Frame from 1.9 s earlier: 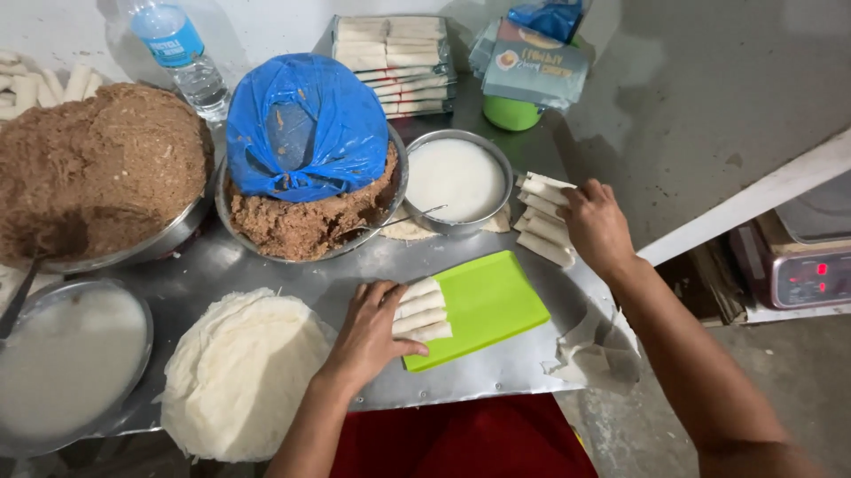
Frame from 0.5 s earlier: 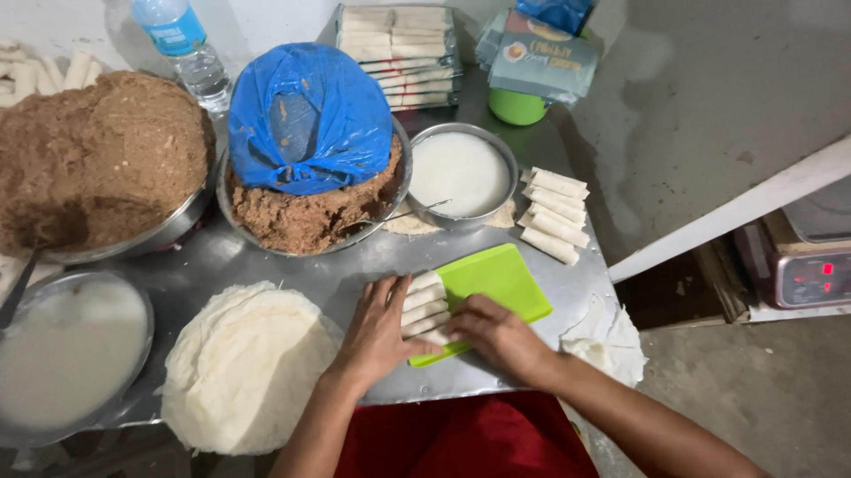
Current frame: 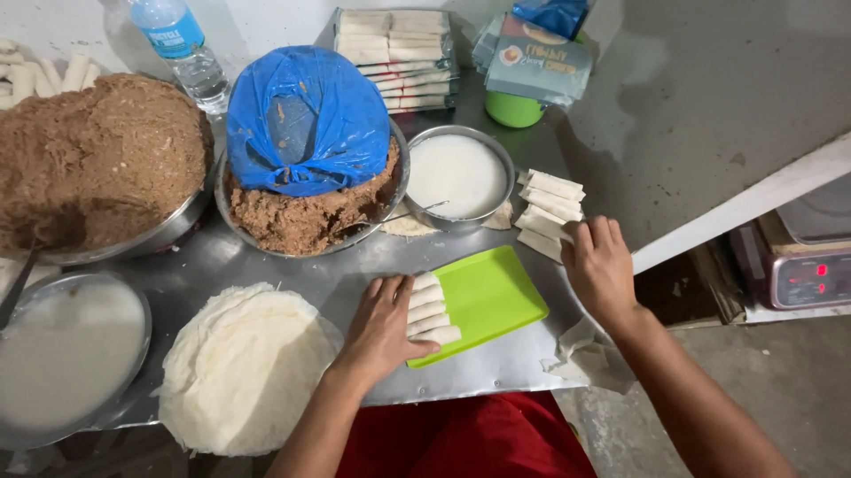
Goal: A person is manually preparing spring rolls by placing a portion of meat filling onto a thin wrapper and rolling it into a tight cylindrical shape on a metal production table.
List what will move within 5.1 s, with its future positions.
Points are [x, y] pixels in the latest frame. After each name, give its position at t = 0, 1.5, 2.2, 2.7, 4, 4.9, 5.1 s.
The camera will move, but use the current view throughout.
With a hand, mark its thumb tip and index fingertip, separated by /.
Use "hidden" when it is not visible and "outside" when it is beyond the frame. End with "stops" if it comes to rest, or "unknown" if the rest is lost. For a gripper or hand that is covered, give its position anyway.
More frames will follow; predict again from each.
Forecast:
green plastic tray: [473, 303] [469, 318] [444, 351] [458, 339] stops
white spring roll: [437, 336] [438, 346] [399, 382] [409, 368] stops
white spring roll: [541, 244] [437, 359] [403, 394] [414, 389] stops
white spring roll: hidden [537, 238] [450, 299] [455, 300] [437, 303] stops
white spring roll: hidden hidden hidden [546, 203] [440, 318] stops
white spring roll: hidden hidden hidden hidden [500, 260] [444, 336] [445, 329]
left hand: [440, 351]/[410, 277] [470, 370]/[419, 284] [457, 389]/[411, 295] [435, 316]/[446, 301] [433, 335]/[428, 291] [441, 357]/[429, 291] [435, 341]/[433, 293]
right hand: [562, 248]/[570, 236] [550, 248]/[549, 234] [521, 258]/[518, 239] [560, 225]/[569, 205] [540, 258]/[534, 257] [549, 200]/[547, 187] [554, 186]/[556, 177]

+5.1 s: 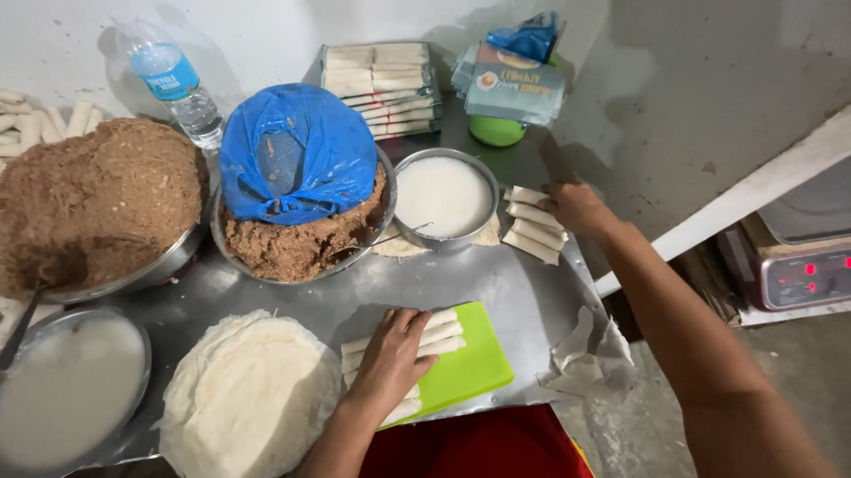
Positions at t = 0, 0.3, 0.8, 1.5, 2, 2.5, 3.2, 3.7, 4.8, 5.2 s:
printed plastic pouch: [516, 85] [516, 85] [516, 85] [516, 85] [516, 85] [516, 85] [512, 86] [516, 66] [532, 25] [421, 347]
white spring roll: [433, 319] [433, 321] [431, 321] [432, 320] [421, 297] stops
white spring roll: [439, 333] [437, 335] [434, 332] [434, 334] [426, 311] stops
white spring roll: [441, 347] [439, 350] [442, 345] [435, 347] [428, 323] stops
pair of white spring rolls: [529, 197] [531, 194] [456, 369] [437, 377] [436, 339] stops
white spring roll: hidden hidden [535, 213] [535, 213] [531, 211] [478, 279] [438, 368] stops
left hand: [432, 359]/[428, 311] [438, 365]/[427, 308] [427, 350]/[425, 316] [437, 372]/[424, 313] [445, 368]/[417, 287] [438, 358]/[409, 286] [365, 363]/[341, 320] [321, 388]/[304, 349] [343, 388]/[341, 350] [435, 402]/[434, 402]
right hand: [542, 200]/[543, 191] [537, 205]/[541, 182] [474, 372]/[464, 354] [461, 378]/[449, 370] [554, 223]/[551, 203] [515, 278]/[511, 273] [535, 135]/[544, 124] [559, 64]/[565, 65] outside/[593, 8] [446, 369]/[450, 370]

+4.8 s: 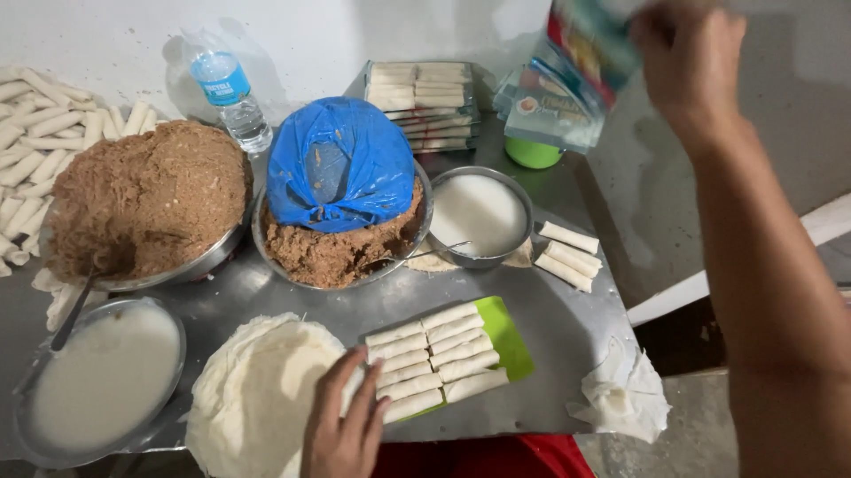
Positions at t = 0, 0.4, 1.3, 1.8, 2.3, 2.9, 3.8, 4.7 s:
green plastic tray: [452, 356] [452, 356] [452, 356] [452, 356] [452, 356] [467, 401] [516, 386] [520, 404]
printed plastic pouch: [585, 56] [468, 369] [356, 421] [377, 433] [388, 379] [305, 345] [377, 349] [389, 364]
white spring roll: [410, 388] [410, 388] [410, 388] hidden hidden [421, 424] hidden hidden
white spring roll: [411, 405] [411, 405] [411, 405] hidden hidden [422, 443] hidden hidden
left hand: [377, 400]/[378, 361] [475, 423]/[474, 423] [380, 420]/[382, 398] [437, 430]/[388, 365] [327, 428]/[334, 403] [324, 411]/[311, 394] [421, 416]/[420, 393] [429, 389]/[434, 378]
right hand: [655, 31]/[650, 43] [490, 391]/[494, 392] outside [396, 398]/[398, 384] [417, 340]/[416, 316] [468, 459]/[426, 354] [470, 424]/[470, 333] [465, 437]/[476, 347]

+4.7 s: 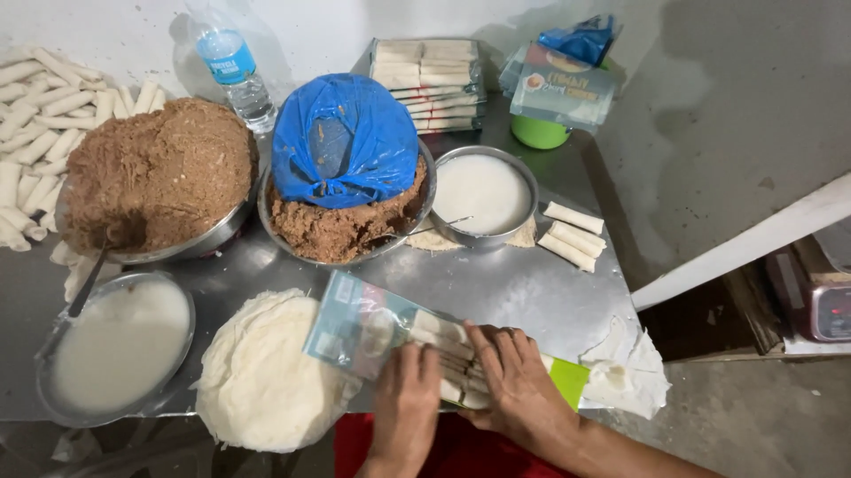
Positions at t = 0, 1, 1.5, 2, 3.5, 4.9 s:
green plastic tray: [508, 372] [486, 367] [469, 361] [494, 370] [543, 107] [540, 153]
printed plastic pouch: [386, 337] [412, 335] [419, 334] [421, 342] [438, 338] [611, 393]
left hand: [425, 362]/[431, 352] [442, 345]/[449, 344] [469, 371]/[476, 361] [467, 365]/[474, 345] [448, 362]/[404, 288] [448, 399]/[433, 341]
right hand: [461, 411]/[472, 323] [491, 423]/[499, 323] [493, 415]/[505, 319] [499, 434]/[501, 333] [623, 129]/[624, 131] [688, 385]/[671, 350]

